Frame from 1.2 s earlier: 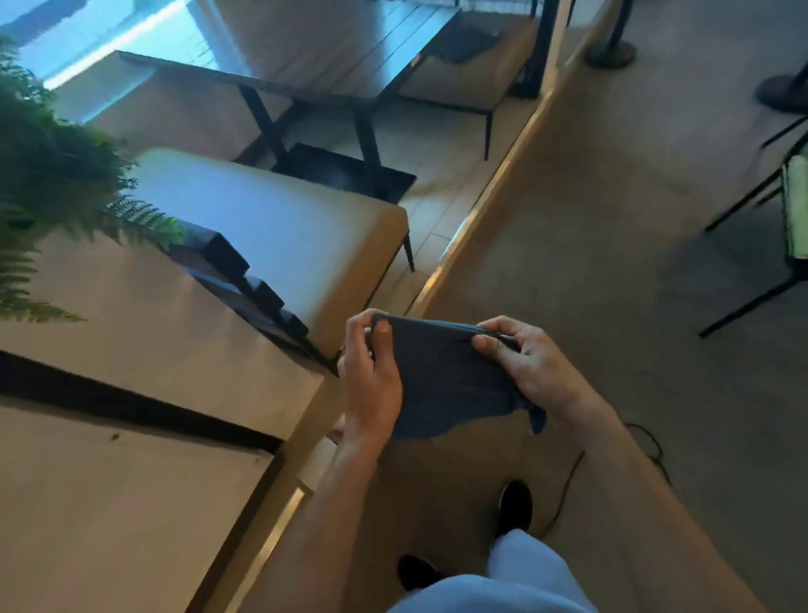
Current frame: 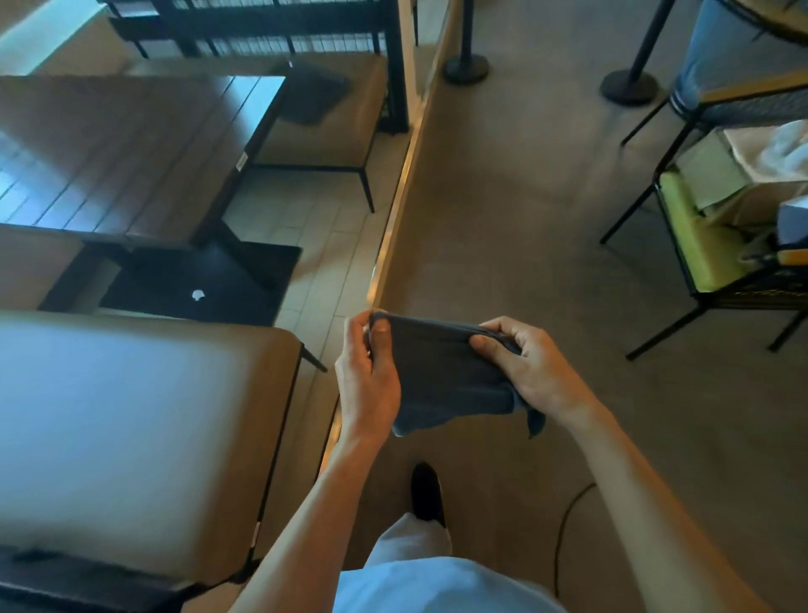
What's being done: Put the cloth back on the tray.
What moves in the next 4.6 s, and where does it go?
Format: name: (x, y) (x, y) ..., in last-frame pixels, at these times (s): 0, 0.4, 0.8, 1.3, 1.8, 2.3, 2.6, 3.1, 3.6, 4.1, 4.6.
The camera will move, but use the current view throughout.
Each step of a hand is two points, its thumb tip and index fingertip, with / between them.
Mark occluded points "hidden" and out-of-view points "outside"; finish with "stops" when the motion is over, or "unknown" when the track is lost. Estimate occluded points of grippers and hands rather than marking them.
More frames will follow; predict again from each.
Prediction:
dark blue-gray cloth: (449, 372) (410, 271) (444, 193) (495, 83) (463, 25) outside outside outside outside outside outside
left hand: (380, 317)/(386, 314) (353, 223)/(357, 220) (396, 149)/(398, 147) (449, 51)/(454, 44) outside outside outside outside outside outside outside
right hand: (472, 331)/(467, 340) (435, 240)/(429, 251) (464, 167)/(457, 178) (511, 61)/(503, 74) (476, 0)/(470, 14) outside outside outside outside outside outside

